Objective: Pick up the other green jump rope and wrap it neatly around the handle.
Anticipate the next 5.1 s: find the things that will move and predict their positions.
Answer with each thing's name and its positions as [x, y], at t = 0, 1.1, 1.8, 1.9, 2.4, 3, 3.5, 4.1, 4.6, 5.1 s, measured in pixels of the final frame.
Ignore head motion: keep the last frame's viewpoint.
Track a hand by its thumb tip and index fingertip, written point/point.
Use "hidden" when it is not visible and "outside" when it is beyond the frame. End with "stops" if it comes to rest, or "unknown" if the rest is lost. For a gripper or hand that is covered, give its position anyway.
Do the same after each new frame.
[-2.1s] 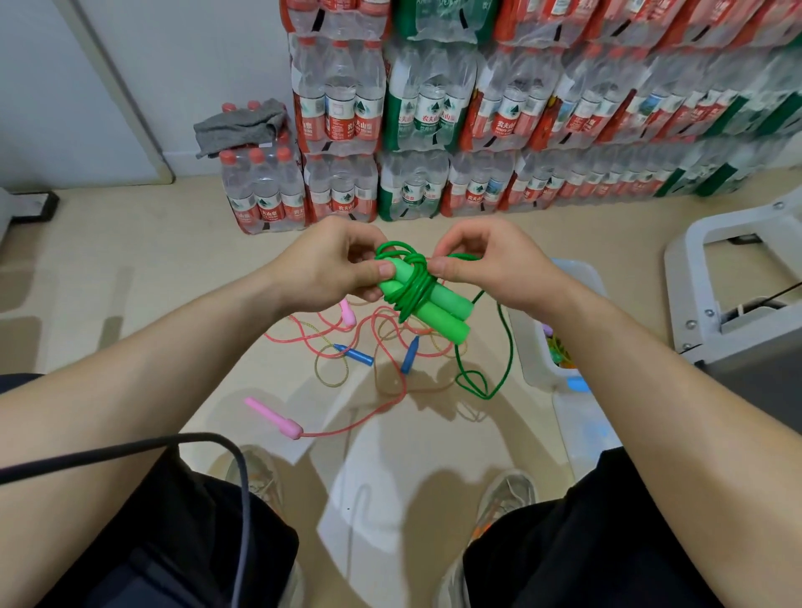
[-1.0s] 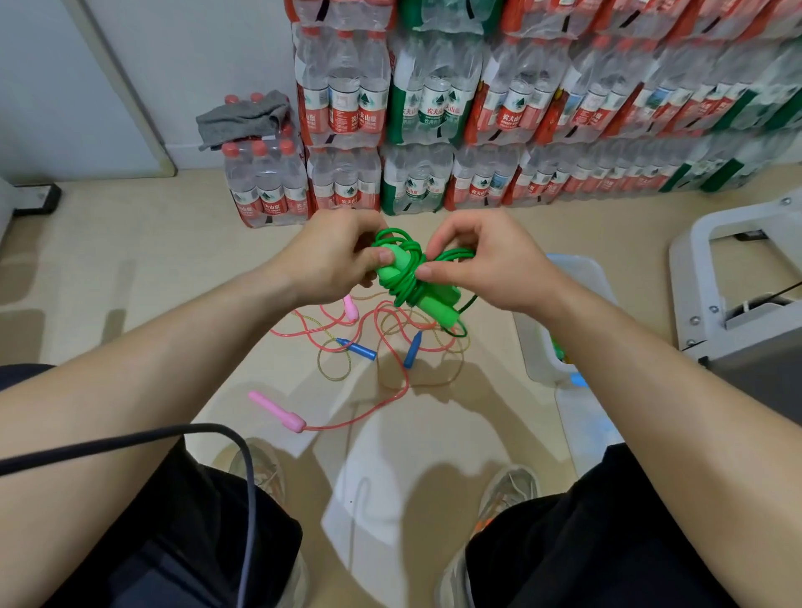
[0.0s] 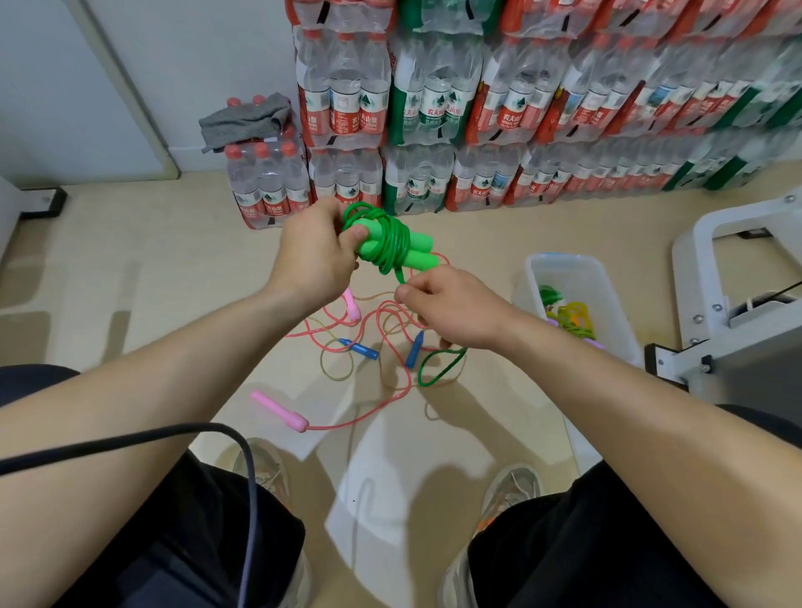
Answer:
green jump rope: [390, 242] [394, 238] [401, 245] [404, 253] [416, 291] [412, 278] [407, 284] [401, 286] [393, 278] [395, 276]
left hand: [358, 220]/[354, 227] [352, 228]/[361, 239] [365, 224]/[359, 231] [370, 230]/[364, 234] [385, 267]/[381, 275] [399, 237]/[376, 247] [435, 314]/[422, 285] [435, 279]/[438, 277] [420, 251]/[431, 274] [419, 223]/[426, 268]
right hand: [400, 286]/[424, 317] [421, 269]/[413, 299] [429, 276]/[447, 298] [434, 274]/[449, 276] [433, 313]/[455, 286] [428, 280]/[433, 287] [406, 287]/[425, 297] [454, 248]/[458, 261] [430, 247]/[433, 247] [422, 247]/[428, 257]

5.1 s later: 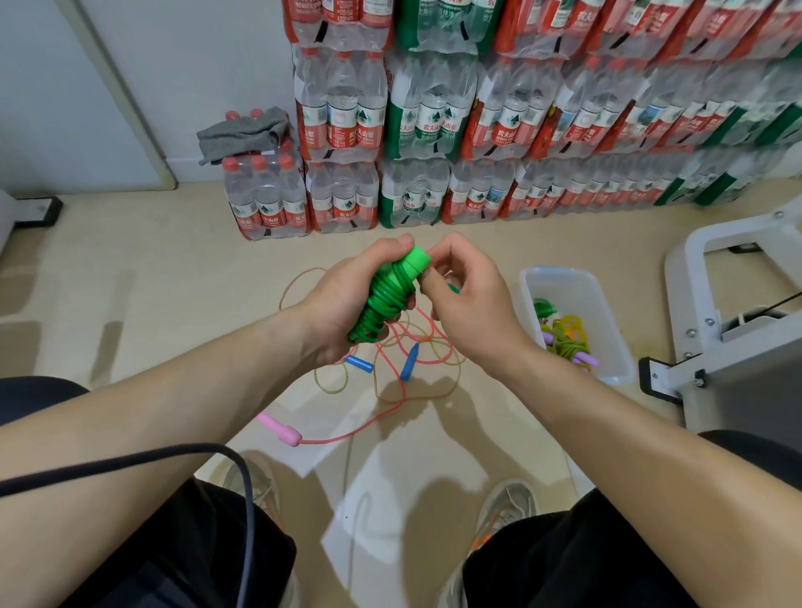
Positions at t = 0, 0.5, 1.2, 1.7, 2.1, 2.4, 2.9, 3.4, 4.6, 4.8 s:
green jump rope: [388, 292] [384, 289] [378, 296] [399, 290] [397, 291] [390, 303] [417, 317] [420, 321] [411, 325] [420, 323]
left hand: [412, 240]/[419, 284] [389, 260]/[406, 285] [386, 261]/[401, 289] [395, 282]/[381, 276] [391, 264]/[374, 287] [386, 274]/[380, 294] [403, 302]/[410, 309] [406, 314]/[416, 317] [405, 324]/[410, 323] [404, 308]/[408, 306]
right hand: [416, 264]/[422, 274] [413, 285]/[413, 296] [411, 291]/[420, 316] [433, 308]/[428, 302] [414, 313]/[397, 329] [390, 336]/[393, 333] [418, 276]/[415, 294] [421, 263]/[437, 307] [410, 294]/[424, 314] [417, 278]/[426, 299]

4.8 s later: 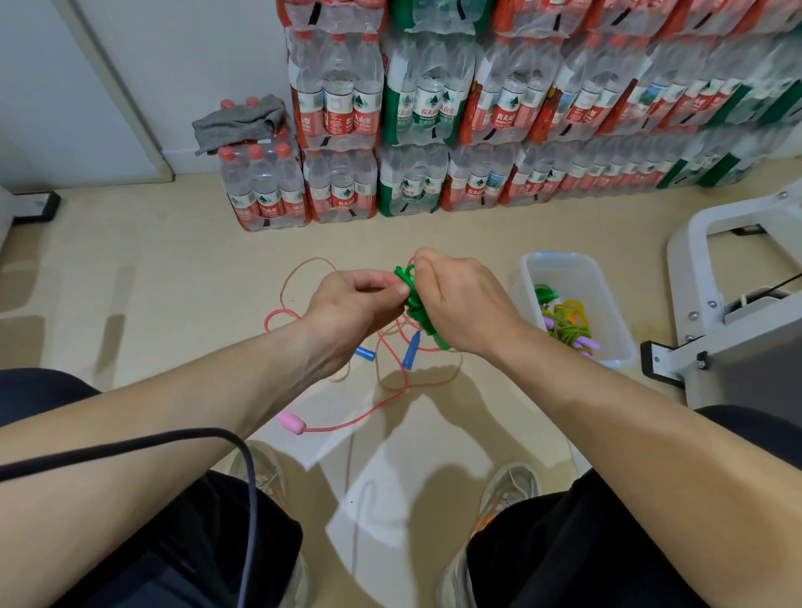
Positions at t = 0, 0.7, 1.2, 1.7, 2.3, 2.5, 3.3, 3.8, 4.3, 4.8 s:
green jump rope: [420, 307] [420, 289] [409, 284] [411, 281] [413, 303] [422, 304] [427, 303] [427, 293] [414, 291] [425, 311]
left hand: [404, 292]/[408, 290] [400, 262]/[404, 257] [388, 261]/[397, 251] [393, 255]/[399, 246] [395, 266]/[399, 265] [405, 265]/[409, 275] [411, 260]/[411, 273] [408, 262]/[421, 273] [414, 238]/[423, 251] [432, 269]/[390, 279]
right hand: [416, 261]/[426, 282] [422, 237]/[424, 253] [412, 252]/[402, 239] [418, 248]/[411, 227] [415, 264]/[404, 263] [418, 264]/[425, 262] [416, 252]/[403, 265] [407, 280]/[412, 268] [397, 263]/[407, 250] [403, 301]/[414, 281]

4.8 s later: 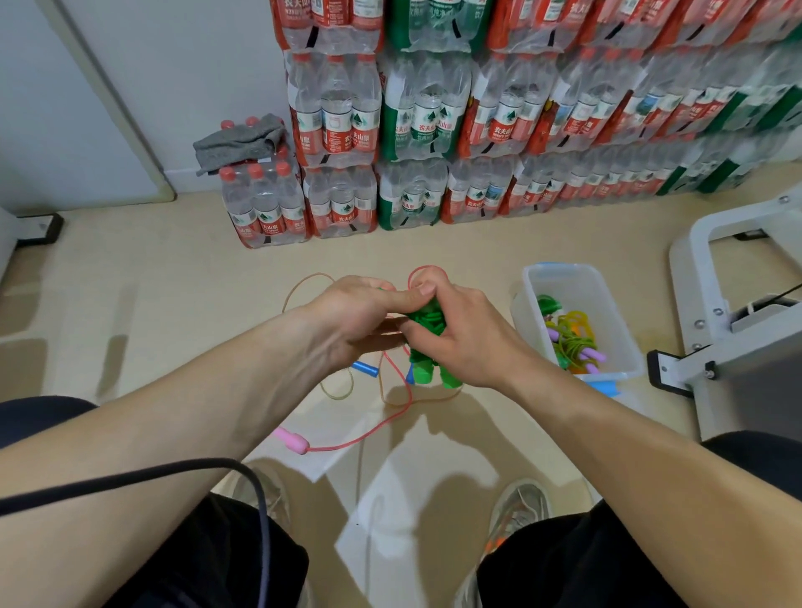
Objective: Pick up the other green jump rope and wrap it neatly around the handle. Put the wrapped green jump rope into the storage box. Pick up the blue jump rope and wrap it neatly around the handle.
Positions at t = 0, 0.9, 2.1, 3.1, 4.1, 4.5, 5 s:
green jump rope: [429, 336] [459, 334] [563, 300] [550, 300] stops
blue-handled jump rope: [382, 372] [382, 372] [382, 372] [382, 372] [370, 325] [362, 326] [356, 299]
left hand: [435, 290]/[392, 302] [446, 280]/[444, 284] [542, 297]/[550, 291] [370, 381]/[368, 392] [394, 332]/[394, 351] [406, 304]/[412, 324] [360, 234]/[362, 255]
right hand: [405, 323]/[417, 303] [454, 334]/[462, 286] [562, 288]/[572, 309] [439, 361]/[435, 366] [379, 389]/[379, 377] [414, 348]/[430, 312] [438, 298]/[429, 315]

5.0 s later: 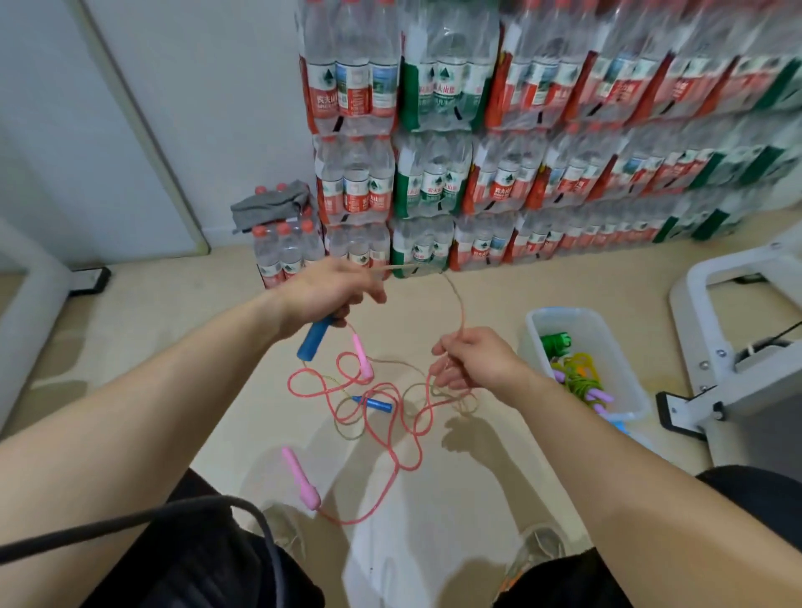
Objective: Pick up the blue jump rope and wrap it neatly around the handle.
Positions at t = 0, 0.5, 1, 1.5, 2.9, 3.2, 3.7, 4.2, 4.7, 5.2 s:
blue-handled jump rope: [382, 338] [391, 364] [372, 326] [384, 355] [366, 354] [383, 343] [377, 316] [366, 354] [376, 347] [369, 304]
left hand: [380, 286]/[381, 303] [421, 324]/[421, 348] [359, 254]/[365, 261] [392, 308]/[401, 328] [377, 320]/[381, 336] [382, 314]/[385, 333] [368, 251]/[373, 261] [359, 314]/[363, 326] [367, 301]/[375, 311] [334, 258]/[345, 262]
right hand: [446, 340]/[439, 355] [482, 237]/[458, 253] [421, 398]/[415, 400] [435, 314]/[426, 313] [405, 311]/[392, 314] [452, 263]/[441, 270] [368, 392]/[365, 385] [411, 324]/[401, 326] [484, 306]/[462, 313] [384, 390]/[377, 403]

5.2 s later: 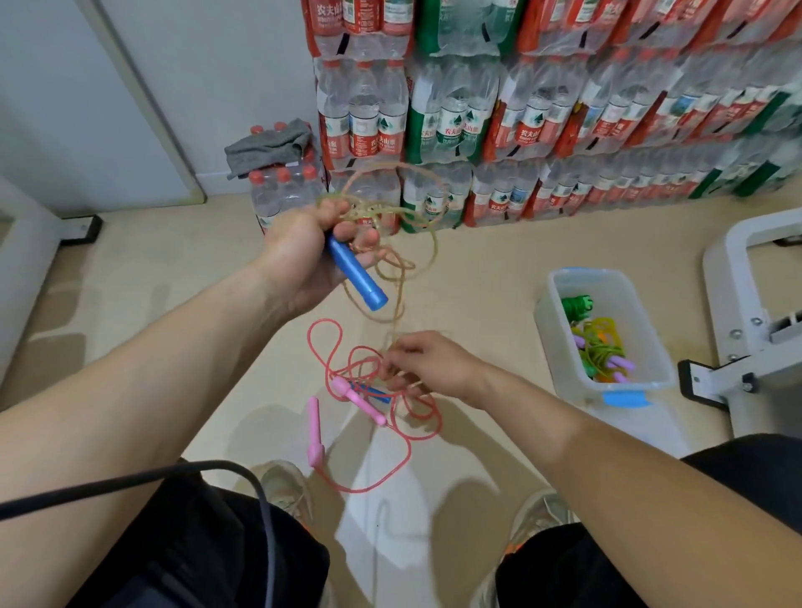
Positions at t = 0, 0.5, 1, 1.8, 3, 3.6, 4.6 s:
blue-handled jump rope: [378, 261] [405, 324] [401, 309] [383, 331] [395, 333] [379, 337] [395, 332]
left hand: [338, 205]/[352, 209] [397, 286]/[402, 289] [393, 258]/[402, 265] [341, 296]/[357, 282] [423, 277]/[439, 270] [419, 309]/[436, 293] [410, 284]/[431, 300]
right hand: [394, 357]/[386, 370] [436, 228]/[419, 233] [504, 226]/[473, 249] [435, 320]/[431, 339] [411, 297]/[417, 314] [431, 276]/[435, 309] [450, 266]/[453, 303]

